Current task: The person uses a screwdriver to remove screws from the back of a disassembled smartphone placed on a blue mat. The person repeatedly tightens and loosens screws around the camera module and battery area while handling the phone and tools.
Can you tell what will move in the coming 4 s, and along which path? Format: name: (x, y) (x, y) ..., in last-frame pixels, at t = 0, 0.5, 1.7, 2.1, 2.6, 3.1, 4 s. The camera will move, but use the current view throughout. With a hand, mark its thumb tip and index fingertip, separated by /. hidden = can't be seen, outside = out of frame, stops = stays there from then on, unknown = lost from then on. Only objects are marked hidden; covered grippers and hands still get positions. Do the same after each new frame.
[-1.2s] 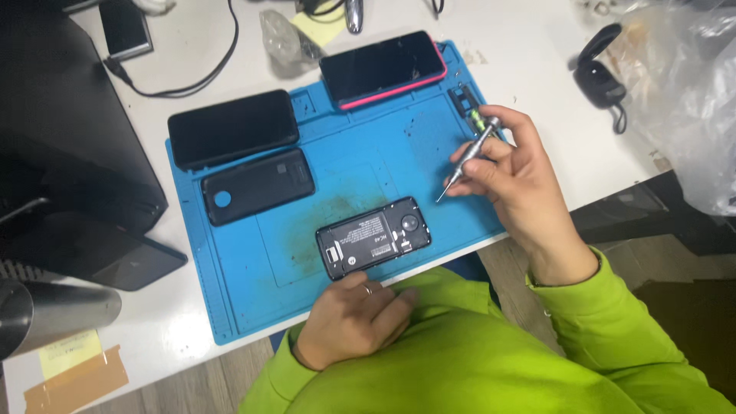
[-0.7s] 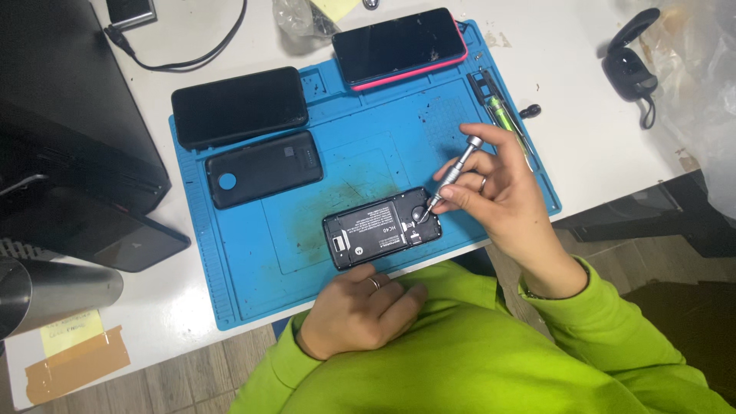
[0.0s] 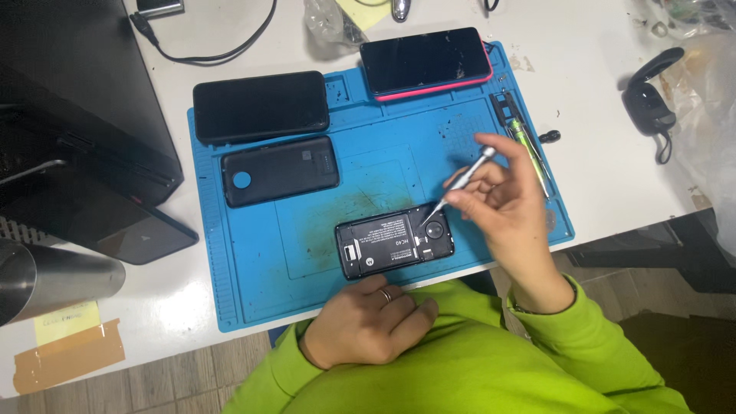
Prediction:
silver precision screwdriver: (460, 184) (520, 161) (531, 162) (530, 161) (527, 162) (525, 164) (524, 115)
left hand: (428, 304)/(428, 307) (400, 271)/(387, 207) (396, 266)/(400, 236) (395, 266)/(399, 232) (395, 267)/(395, 228) (395, 268)/(391, 225) (389, 231)/(392, 191)
right hand: (450, 197)/(476, 140) (509, 169)/(555, 120) (520, 169)/(570, 122) (523, 166)/(570, 121) (517, 165)/(566, 122) (516, 168)/(565, 121) (510, 126)/(552, 65)

